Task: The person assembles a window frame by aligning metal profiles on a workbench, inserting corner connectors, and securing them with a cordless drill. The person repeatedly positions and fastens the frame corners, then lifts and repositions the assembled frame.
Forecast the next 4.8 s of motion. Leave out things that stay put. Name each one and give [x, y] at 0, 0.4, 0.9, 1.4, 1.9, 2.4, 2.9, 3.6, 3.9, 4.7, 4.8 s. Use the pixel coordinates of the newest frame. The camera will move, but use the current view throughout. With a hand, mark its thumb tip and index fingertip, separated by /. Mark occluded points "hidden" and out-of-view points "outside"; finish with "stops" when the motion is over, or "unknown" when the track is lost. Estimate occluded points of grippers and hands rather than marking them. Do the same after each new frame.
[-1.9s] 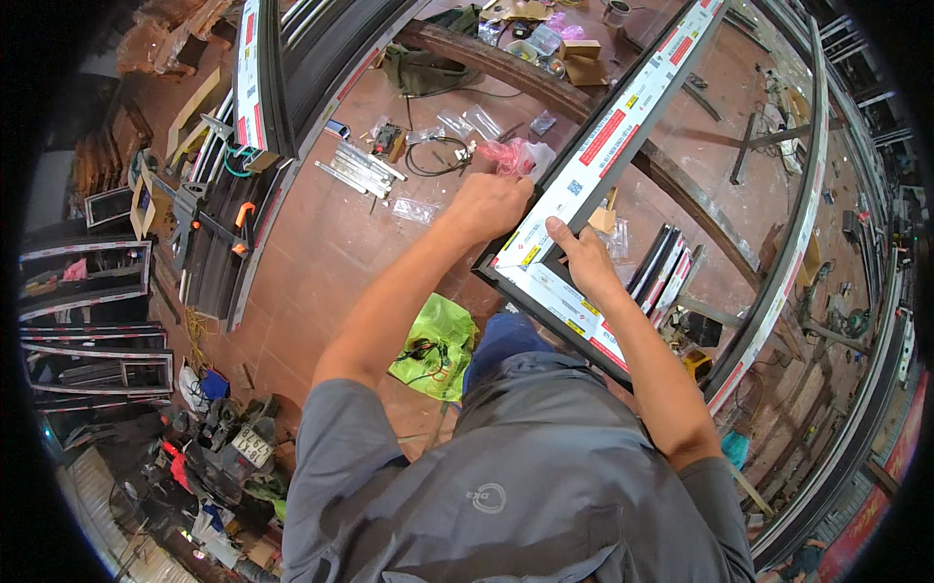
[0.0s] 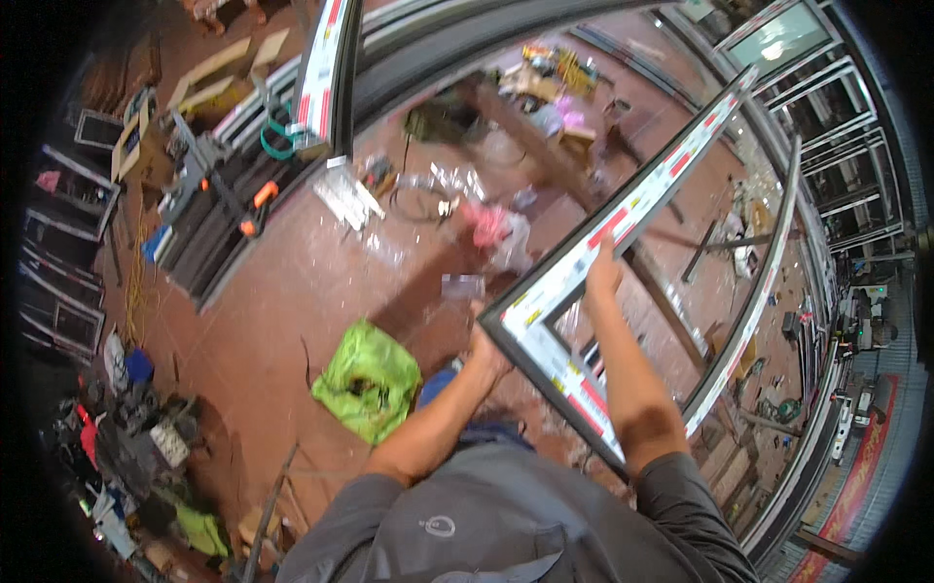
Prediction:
aluminium window frame with white labelled film: [613, 226] [613, 223] [590, 393] [576, 395] [562, 389] [715, 402] [715, 399] [724, 402] [719, 405] hidden hidden
left hand: [473, 300]/[520, 297] [468, 313]/[483, 308] [451, 299]/[461, 305] [454, 267]/[470, 265] [432, 247]/[442, 248] [607, 464]/[657, 451] [603, 460]/[651, 447] [613, 462]/[648, 444] [614, 465]/[649, 444] [633, 470]/[631, 464] [630, 458]/[628, 453]
right hand: [609, 233]/[588, 251] [609, 227]/[592, 248] [706, 438]/[695, 435] [631, 477]/[630, 453] [629, 472]/[630, 452] [668, 448]/[655, 433] [676, 423]/[672, 412] [613, 475]/[604, 474] [612, 478]/[603, 472] [569, 499]/[558, 502] [564, 498]/[551, 504]

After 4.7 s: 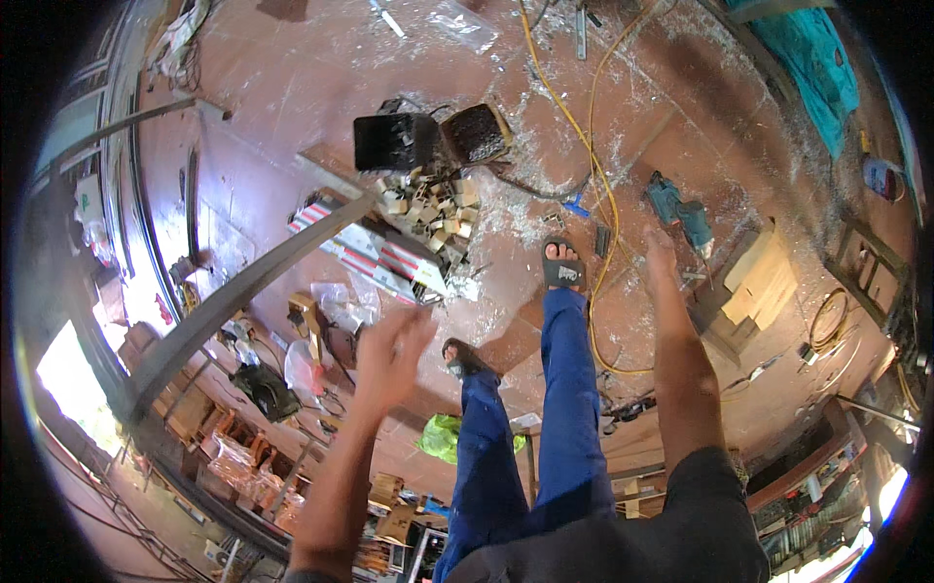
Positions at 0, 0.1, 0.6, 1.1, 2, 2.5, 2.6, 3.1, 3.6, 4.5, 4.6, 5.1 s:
teal cordless drill: [679, 211] [679, 211] [683, 212] [683, 217] [510, 470] [368, 571] [360, 569] [331, 570] outside outside outside outside
handful of small screws: hidden hidden hidden hidden hidden [341, 563] [338, 563] [338, 565] [336, 563] outside stops
left hand: [428, 329]/[422, 315] [467, 207]/[461, 203] [465, 146]/[459, 146] [483, 133]/[474, 136] [420, 510]/[425, 502] [340, 564]/[350, 555] [338, 562]/[346, 555] [335, 561]/[345, 557] [333, 557]/[346, 562] outside stops
right hand: [642, 227]/[654, 228] [645, 220]/[662, 229] [680, 200]/[685, 205] [688, 204]/[692, 208] [538, 425]/[520, 430] [397, 554]/[380, 540] [392, 559]/[372, 540] [375, 561]/[352, 546] [354, 576]/[326, 558] outside/[379, 569] stops

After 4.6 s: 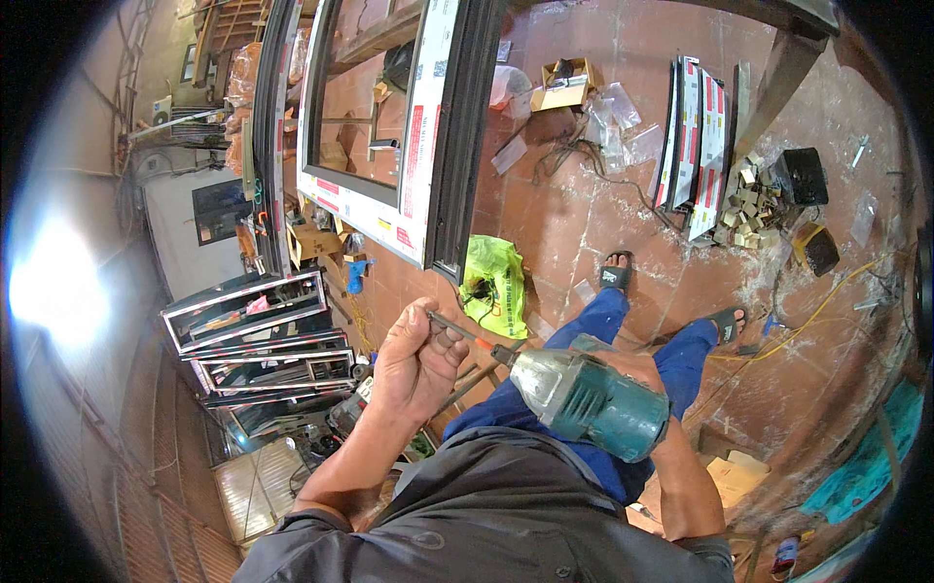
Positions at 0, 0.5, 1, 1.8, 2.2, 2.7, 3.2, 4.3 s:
teal cordless drill: [590, 396] [589, 406] [599, 411] [602, 354] [551, 324] [541, 279] [551, 311] [583, 270]
handful of small screws: [425, 310] [427, 313] [453, 299] [427, 280] [416, 272] [420, 272] [423, 272] [442, 264]
left hand: [410, 307]/[427, 304] [403, 302]/[423, 301] [430, 287]/[452, 287] [453, 316]/[471, 310] [428, 265]/[440, 276] [434, 268]/[449, 257] [443, 264]/[444, 283] [457, 255]/[461, 277]
right hand: [576, 411]/[571, 364] [578, 412]/[575, 371] [587, 406]/[584, 356] [579, 373]/[576, 332] [546, 341]/[555, 286] [592, 329]/[593, 231] [565, 340]/[553, 274] [579, 296]/[571, 261]

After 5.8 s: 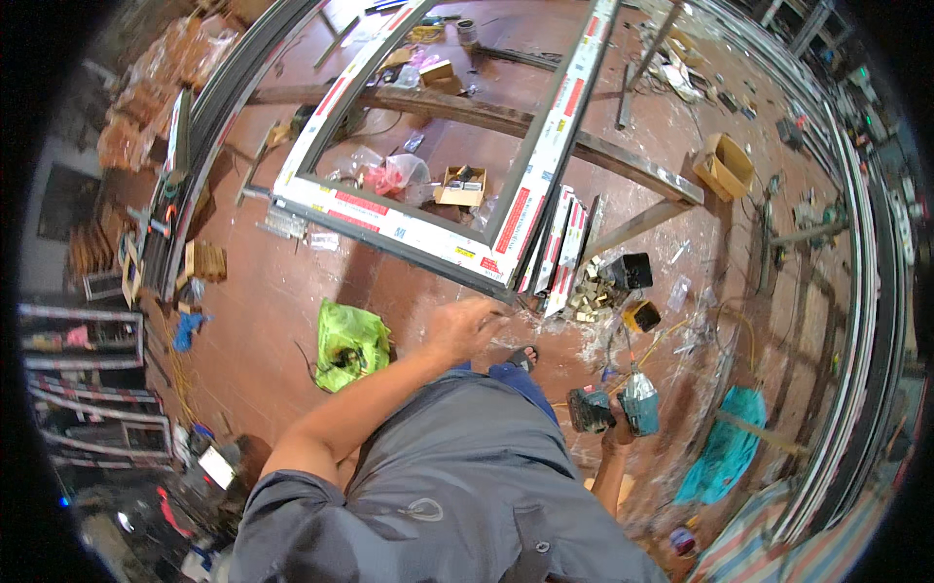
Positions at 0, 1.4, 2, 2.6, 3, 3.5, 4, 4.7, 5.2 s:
aluminium window frame with white labelled film: [460, 146] [533, 150] [537, 141] [534, 135] [535, 130] [534, 119] [535, 107] stops
teal cordless drill: [628, 405] [422, 331] [418, 329] [421, 330] [420, 331] [431, 331] [428, 328] [422, 320] [444, 389]
left hand: [508, 322]/[503, 311] [472, 258]/[496, 231] [472, 254]/[493, 229] [474, 254]/[492, 223] [474, 247]/[496, 219] [470, 246]/[492, 217] [469, 239]/[490, 211] [472, 240]/[496, 212] [469, 252]/[508, 238]
right hand: [613, 404]/[623, 396] [400, 316]/[421, 317] [400, 315]/[423, 320] [407, 320]/[424, 322] [404, 319]/[424, 323] [426, 331]/[442, 322] [405, 323]/[434, 315] [405, 316]/[435, 309] [446, 378]/[459, 365]

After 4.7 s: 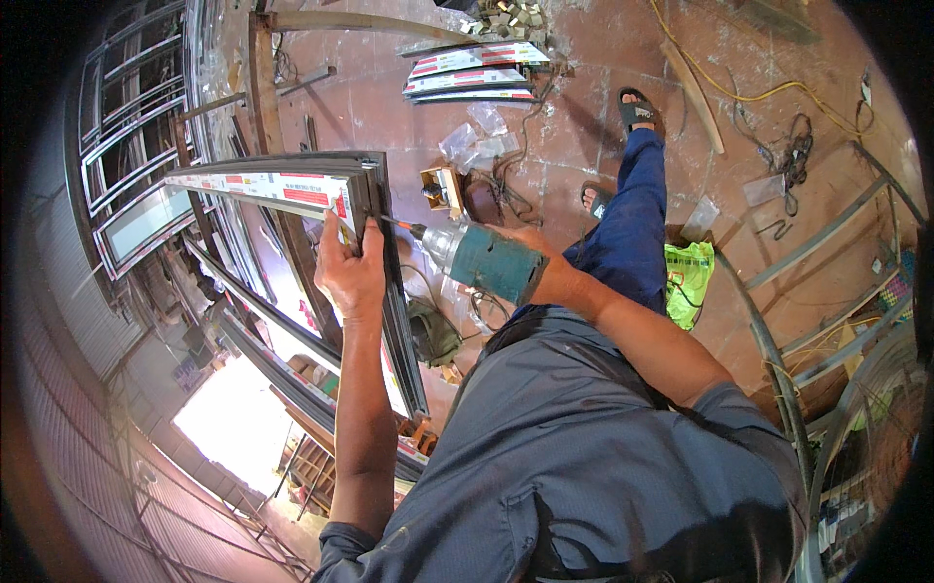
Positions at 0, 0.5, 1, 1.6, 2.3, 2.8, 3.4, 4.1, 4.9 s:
aluminium window frame with white labelled film: [285, 187] [289, 187] [289, 215] [310, 227] [355, 253] [355, 253] [355, 253] [332, 268] [301, 258]
teal cordless drill: [486, 259] [589, 214] [749, 146] [744, 120] [518, 36] [431, 387] [462, 465] [508, 434] [465, 388]
left hand: [367, 222]/[326, 212] [374, 225]/[332, 193] [364, 186]/[351, 188] [408, 166]/[391, 177] [445, 251]/[443, 225] [412, 399]/[372, 417] [464, 458]/[445, 456] [507, 434]/[500, 428] [472, 399]/[468, 387]
right hand: [482, 284]/[465, 245] [561, 216]/[551, 191] [735, 157]/[743, 152] [730, 127]/[740, 136] [540, 19]/[503, 22] [406, 395]/[418, 392] [431, 464]/[435, 458] [424, 385]/[407, 381] [416, 344]/[374, 347]

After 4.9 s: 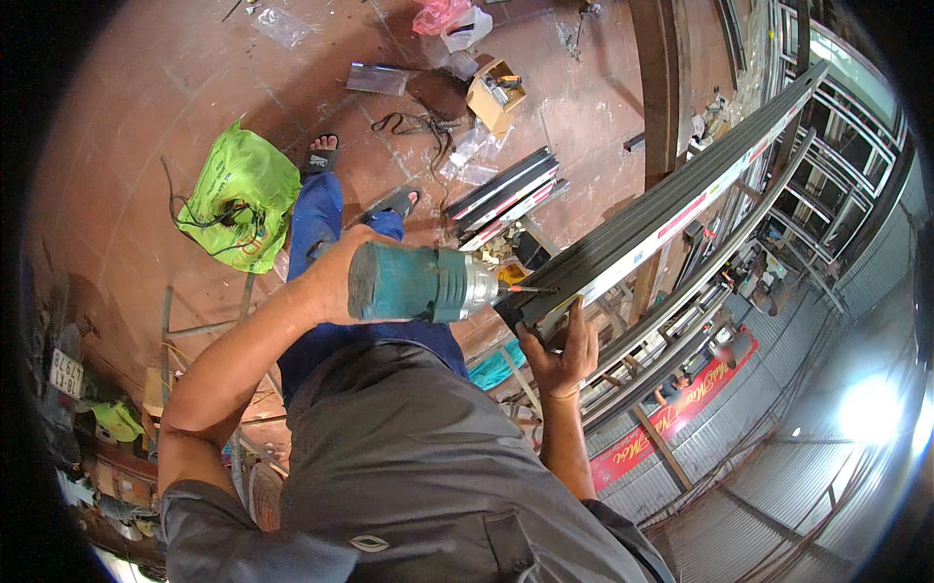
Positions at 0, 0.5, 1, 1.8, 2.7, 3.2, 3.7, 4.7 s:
aluminium window frame with white labelled film: [664, 226] [659, 231] [658, 218] [702, 203] [702, 203] [702, 203] [668, 208] [664, 220]
teal cordless drill: [416, 283] [588, 158] [447, 231] [362, 362] [402, 375] [387, 331] [403, 260] [607, 139]
left hand: [406, 315]/[411, 280] [524, 191]/[512, 183] [446, 293]/[454, 237] [402, 382]/[396, 335] [435, 385]/[445, 350] [403, 333]/[412, 306] [393, 297]/[400, 248] [546, 164]/[535, 152]
right hand: [518, 330]/[576, 299] [512, 327]/[575, 297] [512, 320]/[571, 292] [606, 336]/[599, 317] [631, 322]/[619, 311] [636, 322]/[629, 271] [522, 306]/[584, 281] [510, 314]/[594, 290]

